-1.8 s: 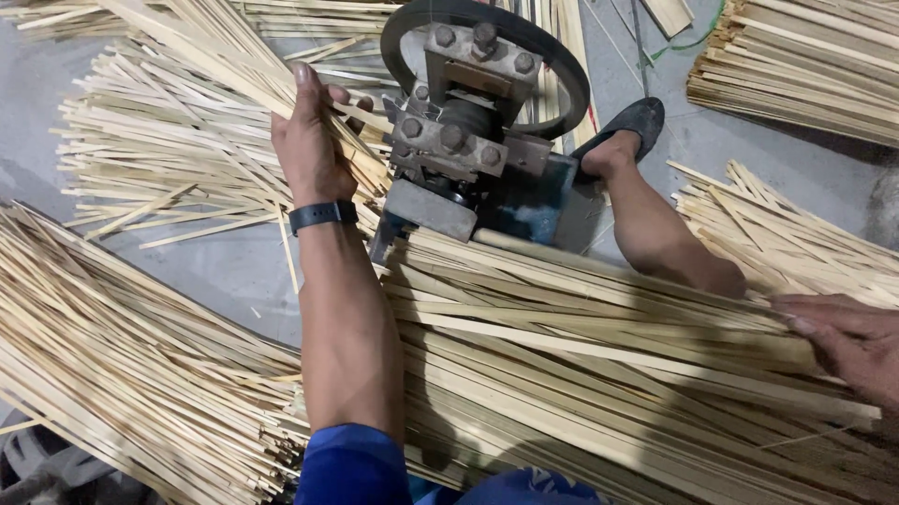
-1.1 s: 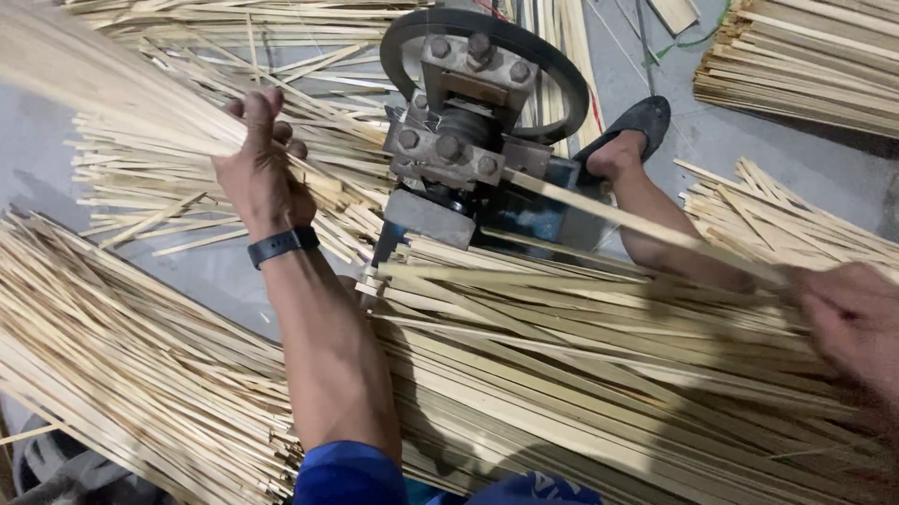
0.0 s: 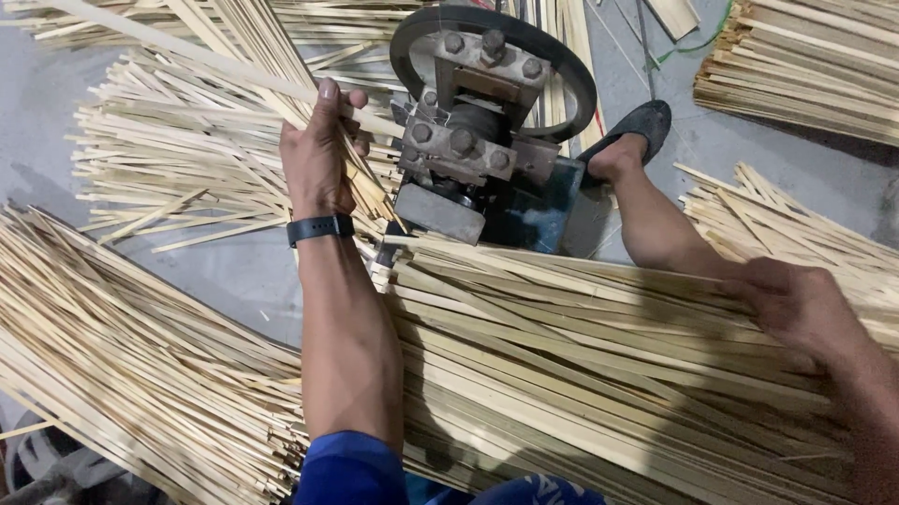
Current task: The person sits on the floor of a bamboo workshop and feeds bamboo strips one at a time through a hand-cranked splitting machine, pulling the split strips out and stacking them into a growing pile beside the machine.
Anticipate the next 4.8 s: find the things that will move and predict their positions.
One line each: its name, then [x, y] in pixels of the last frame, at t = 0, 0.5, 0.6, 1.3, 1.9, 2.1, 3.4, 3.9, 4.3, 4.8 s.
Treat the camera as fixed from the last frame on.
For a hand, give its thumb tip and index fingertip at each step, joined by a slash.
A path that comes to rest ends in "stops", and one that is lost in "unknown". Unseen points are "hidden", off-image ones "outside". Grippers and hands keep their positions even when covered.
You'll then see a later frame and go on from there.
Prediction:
thick bunch of split bamboo strips: [274, 77] [234, 81] [237, 81] [270, 74] [230, 67] [247, 74] [268, 68] [275, 66] [253, 69] [267, 64]
flat bamboo strip: [646, 274] [734, 251] [731, 254] [347, 101] hidden hidden hidden hidden hidden hidden
yellowish bamboo strip: hidden hidden hidden [721, 265] [720, 247] [497, 166] hidden hidden hidden hidden
flat bamboo strip: hidden hidden hidden hidden hidden hidden [409, 129] [221, 71] hidden hidden
flat bamboo strip: hidden hidden hidden hidden hidden hidden hidden hidden [669, 295] [718, 260]
left hand: [327, 79]/[334, 87] [299, 74]/[303, 81] [309, 74]/[303, 78] [335, 76]/[339, 82] [294, 72]/[305, 82] [326, 80]/[307, 70] [338, 80]/[347, 80] [329, 73]/[344, 82] [318, 74]/[331, 87] [341, 83]/[325, 84]
right hand: [746, 297]/[742, 275] [862, 296]/[867, 320] [832, 289]/[823, 309] [734, 275]/[731, 263] [684, 255]/[695, 240] [667, 284]/[662, 275] [665, 288]/[654, 285] [662, 303]/[667, 275] [718, 312]/[716, 300] [755, 292]/[749, 273]

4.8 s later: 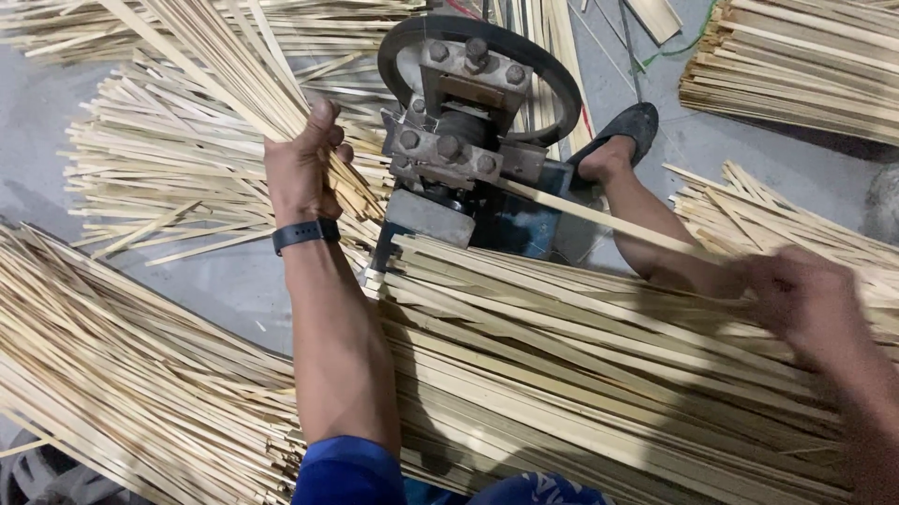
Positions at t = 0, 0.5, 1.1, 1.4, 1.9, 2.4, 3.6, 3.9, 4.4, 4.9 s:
thick bunch of split bamboo strips: [253, 84] [265, 88] [230, 82] [237, 87] [258, 91] [254, 86] [260, 81] [261, 82] [266, 84] [261, 90]
flat bamboo strip: [709, 255] [426, 149] [175, 84] hidden hidden hidden hidden hidden hidden hidden
flat bamboo strip: hidden hidden [730, 252] [713, 249] [342, 122] [200, 77] hidden hidden hidden hidden
flat bamboo strip: hidden hidden hidden hidden hidden hidden [709, 229] [706, 227] [713, 231] [356, 116]
left hand: [325, 99]/[311, 100] [343, 101]/[323, 86] [278, 86]/[300, 100] [315, 94]/[296, 90] [334, 95]/[326, 91] [293, 86]/[315, 101] [336, 98]/[334, 91] [330, 101]/[326, 91] [326, 99]/[322, 85] [320, 93]/[338, 92]
right hand: [748, 286]/[741, 267] [638, 326]/[640, 313] [793, 274]/[789, 268] [674, 255]/[673, 225] [655, 343]/[651, 330] [690, 378]/[687, 367] [652, 287]/[649, 268] [683, 227]/[725, 191] [669, 247]/[676, 235] [687, 283]/[685, 273]

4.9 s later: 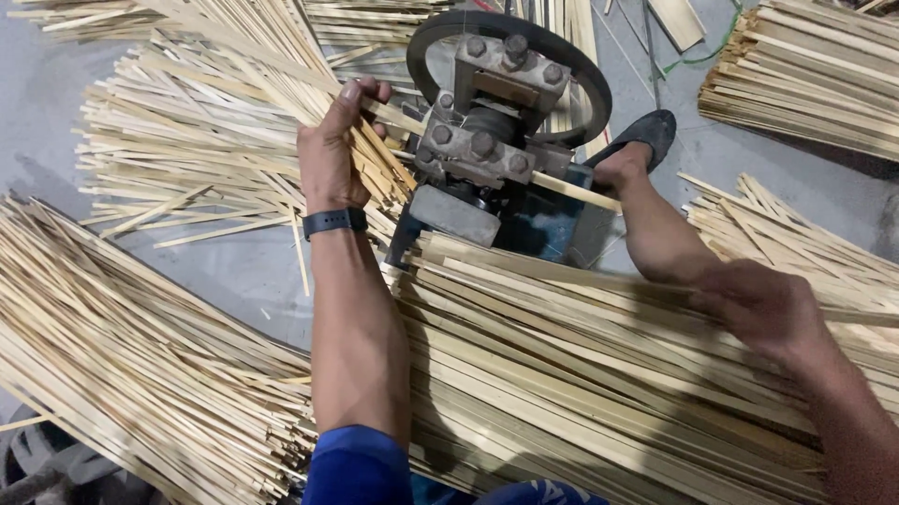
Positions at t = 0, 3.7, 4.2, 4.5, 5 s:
left hand: [354, 84]/[369, 84] outside outside [802, 465]/[812, 472] [403, 203]/[403, 194]

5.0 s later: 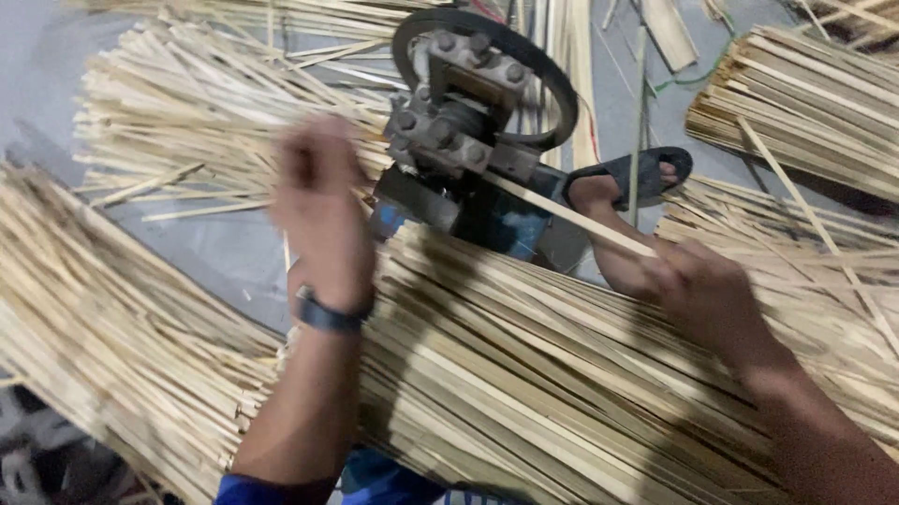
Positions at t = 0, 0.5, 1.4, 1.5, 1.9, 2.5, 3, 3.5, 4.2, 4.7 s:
flat bamboo strip: [667, 260] [345, 146] [113, 94] [110, 91] [153, 87] [236, 104] hidden hidden hidden hidden
thin green bamboo sliver: [636, 126] [637, 153] [584, 148] [580, 152] hidden hidden hidden hidden hidden hidden
flat bamboo strip: hidden hidden hidden hidden [701, 147] [611, 245] [490, 186] [283, 80] hidden hidden
flat bamboo strip: hidden hidden hidden hidden hidden hidden hidden [653, 297] [479, 181] [313, 97]
left hand: [364, 151]/[366, 144] [304, 105]/[311, 95] [203, 147]/[214, 132] [210, 143]/[221, 132] [214, 125]/[234, 115] [270, 97]/[306, 116] [312, 99]/[354, 92] [325, 91]/[362, 86] [298, 84]/[340, 99] [307, 85]/[348, 93]
right hand: [651, 268]/[652, 262] [658, 205]/[658, 207] [577, 206]/[599, 176] [580, 214]/[599, 193] [597, 179]/[598, 179] [601, 246]/[596, 229] [612, 324]/[608, 308] [684, 312]/[675, 298] [578, 305]/[577, 289] [660, 272]/[653, 263]

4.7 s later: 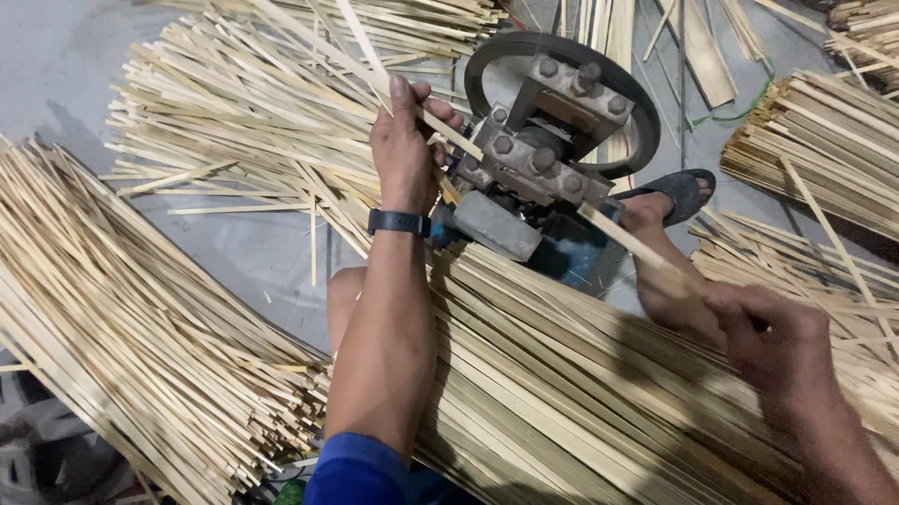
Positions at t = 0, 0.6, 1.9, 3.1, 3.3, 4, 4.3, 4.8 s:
slim bunch of split bamboo strips: [372, 77] [348, 71] [380, 84] [398, 95] [407, 89] [389, 91] [384, 93] [205, 110]
flat bamboo strip: [730, 309] [693, 297] hidden hidden hidden hidden hidden hidden
flat bamboo strip: hidden hidden hidden [731, 300] [663, 254] [369, 75] hidden hidden
flat bamboo strip: hidden hidden hidden hidden hidden [711, 348] [740, 326] [743, 312]
left hand: [392, 79]/[426, 92] [349, 65]/[385, 83] [402, 85]/[423, 97] [435, 84]/[430, 97] [434, 83]/[435, 100] [412, 86]/[428, 101] [402, 84]/[420, 101] [226, 89]/[258, 88]
right hand: [710, 305]/[701, 295] [669, 294]/[667, 290] [666, 332]/[657, 319] [717, 289]/[729, 296] [670, 282]/[676, 279] [813, 389]/[801, 397] [815, 363]/[814, 387] [710, 304]/[715, 291]

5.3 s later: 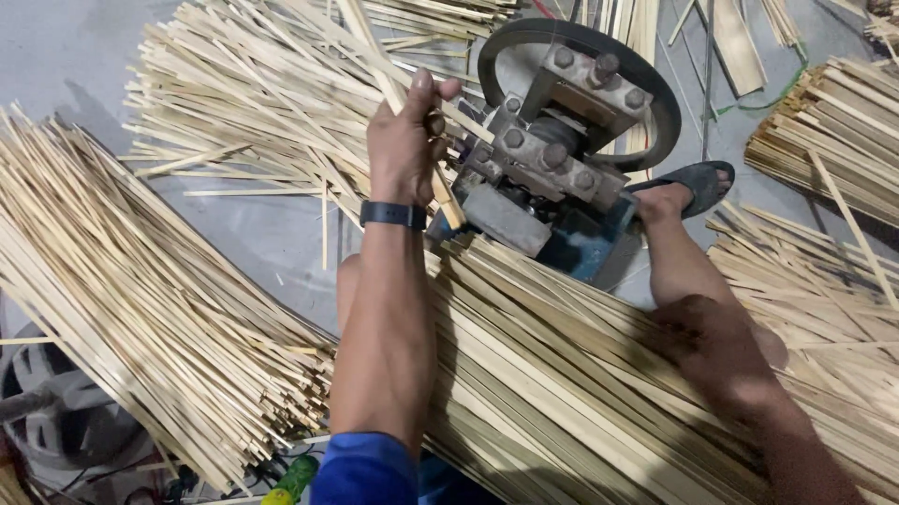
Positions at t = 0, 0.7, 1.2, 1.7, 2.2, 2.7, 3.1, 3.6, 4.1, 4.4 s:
slim bunch of split bamboo strips: [382, 73] [360, 79] [390, 77] [414, 81] [394, 66] [346, 64] [393, 69] [403, 63] [394, 65] [369, 60]
flat bamboo strip: hidden [761, 304] [730, 288] [516, 137] [365, 53] hidden hidden hidden hidden hidden
flat bamboo strip: hidden hidden hidden hidden hidden [750, 328] [755, 298] [496, 134] [360, 49] hidden
flat bamboo strip: hidden hidden hidden hidden hidden hidden hidden [727, 333] [773, 347] [765, 316]
left hand: [422, 70]/[426, 90] [394, 59]/[404, 89] [446, 72]/[437, 93] [448, 70]/[452, 92] [417, 70]/[436, 87] [380, 67]/[407, 82] [446, 75]/[439, 90] [443, 73]/[450, 87] [424, 69]/[440, 83] [406, 64]/[420, 89]
right hand: [649, 340]/[651, 329] [790, 313]/[784, 318] [688, 278]/[696, 275] [653, 324]/[651, 314] [680, 360]/[683, 369] [760, 342]/[753, 330] [728, 300]/[728, 281] [701, 341]/[706, 323] [749, 353]/[749, 335] [762, 317]/[753, 303]

